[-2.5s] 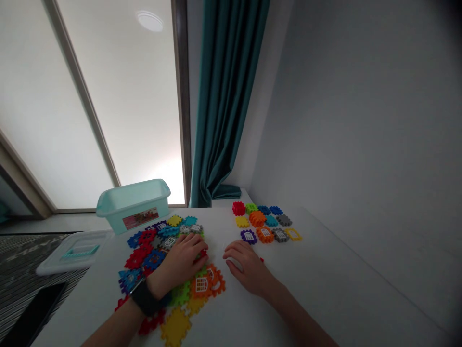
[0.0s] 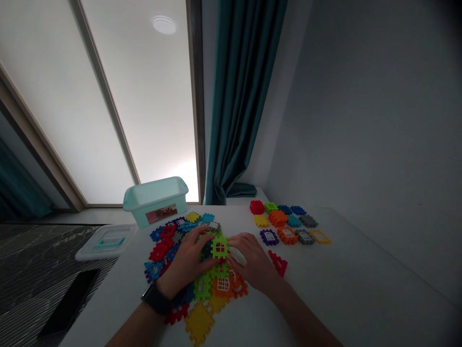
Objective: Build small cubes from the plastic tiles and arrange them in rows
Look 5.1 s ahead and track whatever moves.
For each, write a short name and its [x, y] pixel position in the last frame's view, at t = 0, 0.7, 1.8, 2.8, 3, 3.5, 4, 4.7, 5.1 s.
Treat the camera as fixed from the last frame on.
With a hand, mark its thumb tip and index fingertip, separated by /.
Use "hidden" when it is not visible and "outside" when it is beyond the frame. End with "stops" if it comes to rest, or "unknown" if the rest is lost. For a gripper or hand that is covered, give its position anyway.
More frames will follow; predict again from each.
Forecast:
left hand: [216, 258]/[215, 239] [218, 257]/[216, 238] [210, 248]/[217, 238] [214, 256]/[215, 237] [215, 254]/[216, 238] [219, 252]/[214, 261] [221, 257]/[218, 268] [218, 253]/[214, 256] [216, 260]/[213, 245]
right hand: [231, 255]/[226, 250] [229, 257]/[225, 237] [231, 254]/[223, 241] [232, 256]/[227, 245] [233, 253]/[228, 251] [235, 243]/[236, 249] [236, 242]/[239, 251] [234, 256]/[229, 258] [231, 257]/[228, 256]

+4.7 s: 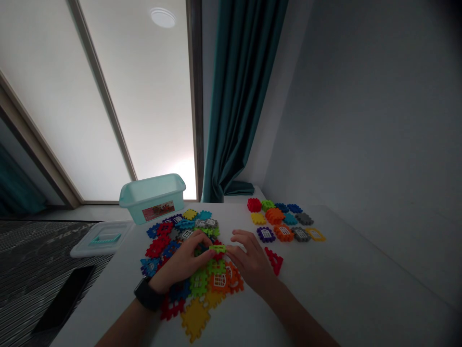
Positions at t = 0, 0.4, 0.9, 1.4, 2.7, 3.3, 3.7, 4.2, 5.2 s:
lime green square tile with four-pane window: [219, 249] [216, 246] [216, 245] [229, 237] [272, 197] [270, 203] stops
left hand: [214, 250]/[210, 252] [212, 257]/[209, 242] [208, 256]/[210, 239] [220, 248]/[221, 232] [249, 229]/[250, 225] [248, 230]/[249, 225] [248, 230]/[250, 225] [246, 230]/[249, 225] [222, 230]/[224, 228]
right hand: [230, 253]/[225, 255] [227, 253]/[224, 253] [227, 253]/[224, 251] [237, 247]/[233, 239] [280, 202]/[277, 198] [278, 206]/[275, 203] [277, 208]/[274, 205] [280, 204]/[276, 202] [241, 231]/[238, 229]

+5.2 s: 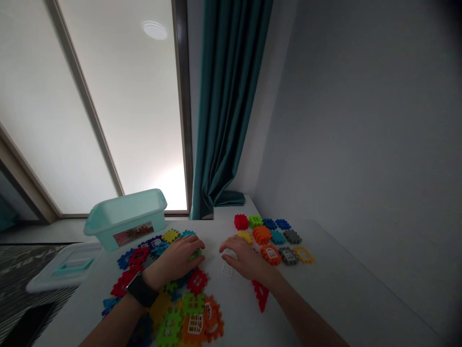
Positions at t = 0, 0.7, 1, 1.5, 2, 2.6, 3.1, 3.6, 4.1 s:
red square tile with four-pane window: [198, 281] [198, 281] [197, 281] [199, 281] [193, 273] [193, 273] [196, 275] [198, 278] [195, 273]
left hand: [202, 258]/[205, 254] [187, 280]/[190, 282] [186, 281]/[190, 284] [193, 301]/[196, 269] [192, 287]/[191, 261] [191, 287]/[191, 261] [190, 288]/[192, 257] [191, 290]/[192, 268] [191, 284]/[189, 265]
right hand: [224, 257]/[220, 255] [214, 284]/[198, 279] [209, 285]/[200, 289] [211, 276]/[204, 278] [208, 279]/[198, 273] [205, 284]/[199, 279] [208, 279]/[205, 280] [212, 272]/[208, 274] [206, 283]/[200, 278]

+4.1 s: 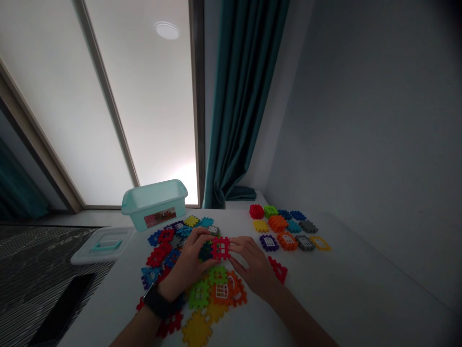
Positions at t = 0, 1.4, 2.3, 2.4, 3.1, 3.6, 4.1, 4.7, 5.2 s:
red square tile with four-pane window: [221, 249] [223, 248] [240, 224] [245, 221] [257, 207] stops
left hand: [217, 258]/[216, 242] [211, 257]/[217, 244] [233, 231]/[237, 222] [239, 226]/[240, 218] [254, 209]/[252, 204] [255, 209]/[252, 205] [255, 210]/[253, 207] [255, 211]/[252, 207] [248, 216]/[247, 214]
right hand: [231, 258]/[226, 252] [236, 256]/[230, 249] [283, 236]/[275, 230] [282, 238]/[275, 230] [283, 242]/[274, 231] [282, 243]/[274, 232] [282, 242]/[274, 232] [282, 243]/[273, 233] [279, 242]/[270, 234]

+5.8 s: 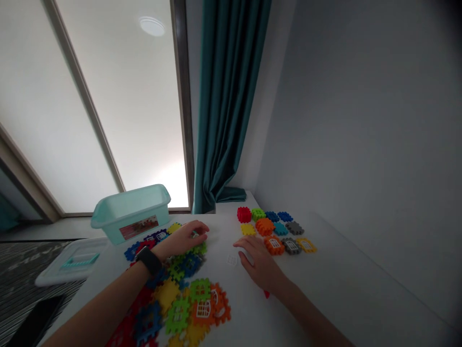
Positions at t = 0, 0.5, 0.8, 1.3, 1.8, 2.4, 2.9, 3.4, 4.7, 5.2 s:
blue square tile with four-pane window: [191, 264] [191, 264] [191, 264] [191, 264] [191, 266] [202, 272] [204, 272] [201, 265] [198, 267] [199, 269]
left hand: [208, 236]/[209, 235] [186, 260]/[190, 256] [179, 261]/[184, 257] [179, 261]/[184, 258] [180, 263]/[185, 259] [191, 291]/[200, 262] [193, 285]/[199, 262] [192, 279]/[195, 257] [188, 258]/[189, 265] [189, 259]/[189, 268]
right hand: [243, 252]/[233, 249] [223, 262]/[216, 261] [205, 260]/[198, 260] [202, 267]/[195, 265] [202, 263]/[200, 267] [210, 268]/[208, 274] [217, 270]/[209, 273] [213, 277]/[206, 271] [209, 276]/[211, 279] [211, 279]/[204, 270]

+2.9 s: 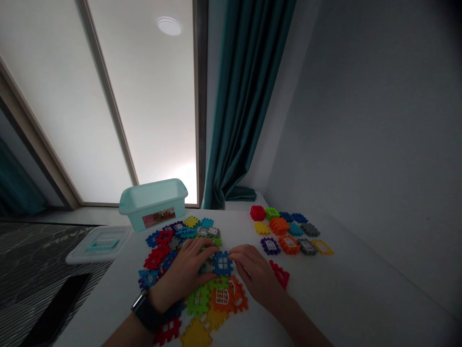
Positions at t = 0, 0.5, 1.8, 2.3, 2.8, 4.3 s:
left hand: [212, 275]/[218, 253] [211, 268]/[215, 248] [210, 248]/[210, 255] [211, 249]/[209, 258] [214, 268]/[215, 246] [209, 246]/[208, 258]
right hand: [237, 262]/[229, 264] [232, 269]/[226, 262] [228, 267]/[230, 270] [231, 270]/[225, 261] [234, 267]/[229, 259] [229, 264]/[231, 273]

